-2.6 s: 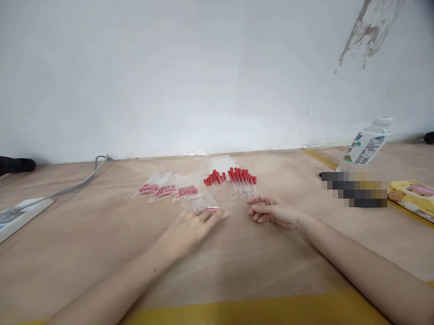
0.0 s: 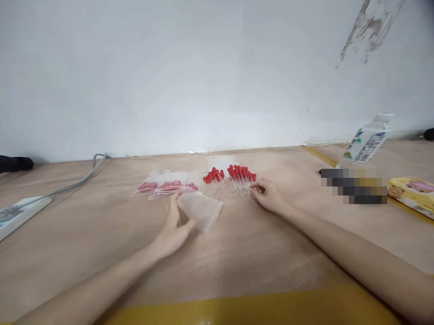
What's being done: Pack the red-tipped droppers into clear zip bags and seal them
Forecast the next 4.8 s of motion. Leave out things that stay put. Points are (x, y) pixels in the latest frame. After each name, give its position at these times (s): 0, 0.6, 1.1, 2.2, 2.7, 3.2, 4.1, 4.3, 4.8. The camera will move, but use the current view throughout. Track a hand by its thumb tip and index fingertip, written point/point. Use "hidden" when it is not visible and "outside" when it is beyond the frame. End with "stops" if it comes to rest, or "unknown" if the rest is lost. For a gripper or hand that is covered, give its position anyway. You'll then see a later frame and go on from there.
clear zip bag: (201, 209) (215, 213) (221, 214) (225, 214) (226, 214) (230, 216) stops
red-tipped dropper: hidden (251, 179) (254, 184) (241, 213) (240, 212) (241, 211) (233, 219) (234, 219) (231, 221)
left hand: (196, 213)/(186, 192) (224, 241)/(231, 217) (222, 234)/(230, 219) (222, 223)/(228, 206) (224, 224)/(231, 208) (218, 232)/(225, 214) stops
right hand: (253, 191)/(251, 191) (242, 166)/(241, 167) (261, 168)/(260, 171) (251, 216)/(248, 210) (248, 215)/(243, 213) (248, 216)/(244, 210) (242, 218)/(247, 214) (245, 212)/(252, 213) (249, 209)/(251, 204)

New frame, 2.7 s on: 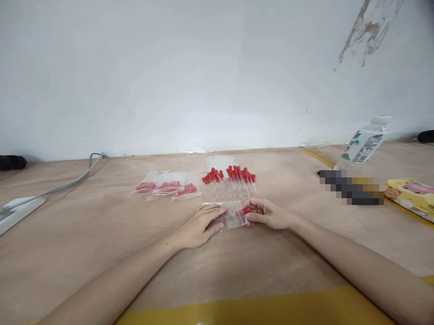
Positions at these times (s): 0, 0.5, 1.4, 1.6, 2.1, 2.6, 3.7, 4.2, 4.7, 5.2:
red-tipped dropper: (239, 213) (241, 213) (234, 221) (234, 221) (230, 224) stops
red-tipped dropper: hidden hidden hidden hidden hidden (249, 178) (261, 196) (254, 205) (241, 218) (230, 220)
left hand: (223, 225)/(230, 209) (217, 233)/(224, 215) (218, 234)/(226, 216) (218, 233)/(226, 216) (217, 232)/(225, 218) (216, 226)/(227, 220) (216, 229)/(224, 212) stops
right hand: (247, 216)/(242, 214) (247, 218)/(243, 211) (241, 219)/(246, 215) (244, 213)/(251, 214) (248, 210)/(250, 205) (249, 168)/(248, 167) (271, 177)/(273, 182) (262, 189)/(264, 193) (253, 217)/(254, 214) (246, 208)/(245, 210)

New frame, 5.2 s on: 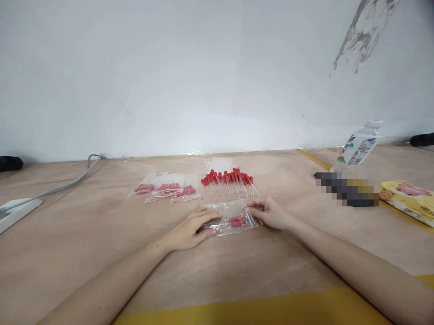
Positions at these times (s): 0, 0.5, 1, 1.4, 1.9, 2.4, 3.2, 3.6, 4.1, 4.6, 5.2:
red-tipped dropper: (254, 185) (254, 184) (259, 192) (258, 201) (248, 212) (230, 218) stops
red-tipped dropper: hidden hidden (252, 186) (252, 186) (252, 186) (252, 186) (255, 194) (256, 197) (247, 209) (230, 214) (229, 215)
left hand: (215, 231)/(225, 216) (215, 233)/(217, 224) (216, 233)/(221, 215) stops
right hand: (245, 210)/(244, 211) (247, 185)/(250, 180) (258, 188)/(264, 175) (256, 196)/(263, 187) (255, 212)/(252, 209) (250, 207)/(247, 207) unknown

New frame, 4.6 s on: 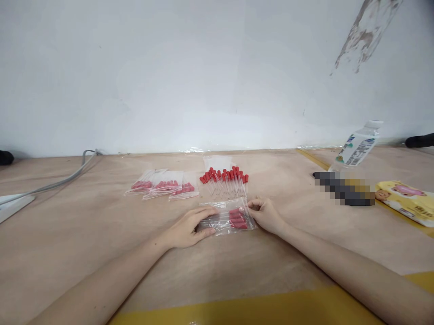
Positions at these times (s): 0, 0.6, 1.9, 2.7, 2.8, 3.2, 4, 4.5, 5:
clear zip bag: (228, 217) (228, 217) (229, 218) (228, 219) (228, 219) (229, 218) (230, 219) (230, 224) (266, 175)
red-tipped dropper: (246, 185) (246, 185) (245, 202) (227, 209) (227, 209) (227, 208) hidden hidden hidden
left hand: (215, 230)/(221, 211) (214, 231)/(222, 213) (214, 231)/(222, 210) (214, 231)/(222, 210) (214, 231)/(222, 209) (214, 231)/(222, 212) (216, 233)/(225, 215) (215, 234)/(225, 214) (211, 221)/(215, 200)
right hand: (241, 207)/(243, 213) (246, 175)/(248, 176) (255, 197)/(257, 196) (237, 203)/(239, 206) (237, 204)/(236, 207) (240, 205)/(239, 207) (248, 200)/(246, 201) (238, 213)/(247, 208) (273, 174)/(286, 173)

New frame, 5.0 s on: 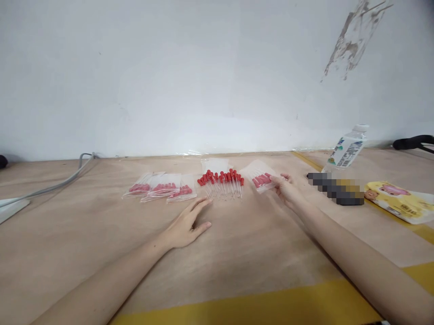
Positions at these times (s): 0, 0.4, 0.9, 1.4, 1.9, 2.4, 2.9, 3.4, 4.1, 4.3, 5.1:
clear zip bag: (261, 177) (256, 183) stops
clear zip bag: hidden hidden (218, 167) (216, 164) (202, 188) (219, 219) (220, 219) (221, 220) (220, 217) (220, 218) (223, 221)
red-tipped dropper: hidden hidden hidden hidden hidden (237, 181) (237, 180) (252, 193) (237, 209) (235, 214) (226, 226)
left hand: (209, 223)/(213, 202) (209, 224)/(214, 206) (209, 226)/(214, 211) (210, 227)/(215, 213) (192, 205)/(186, 186) (211, 226)/(213, 214) (209, 230)/(216, 215) (210, 234)/(216, 214) (210, 233)/(216, 211) (212, 234)/(219, 213) (213, 236)/(221, 221)
right hand: (269, 176)/(281, 175) (258, 182)/(264, 179) (225, 166)/(231, 166) (220, 157)/(223, 157) (211, 186)/(211, 186) (237, 174)/(236, 176) (235, 169)/(236, 172) (259, 178)/(261, 177) (248, 203)/(247, 200) (247, 214)/(244, 210) (238, 226)/(235, 228)

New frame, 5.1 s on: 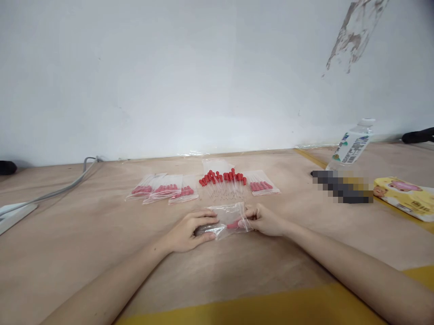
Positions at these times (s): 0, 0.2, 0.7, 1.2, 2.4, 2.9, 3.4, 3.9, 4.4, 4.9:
red-tipped dropper: hidden hidden (234, 177) (235, 174) (248, 208) (238, 220) (232, 218) (228, 222) stops
right hand: (240, 226)/(237, 228) (242, 215)/(239, 217) (232, 169)/(235, 172) (234, 158)/(235, 165) (259, 204)/(259, 201) (248, 222)/(249, 221) (246, 218)/(243, 216) (242, 219)/(238, 221) (247, 189)/(247, 191) (233, 171)/(232, 174)

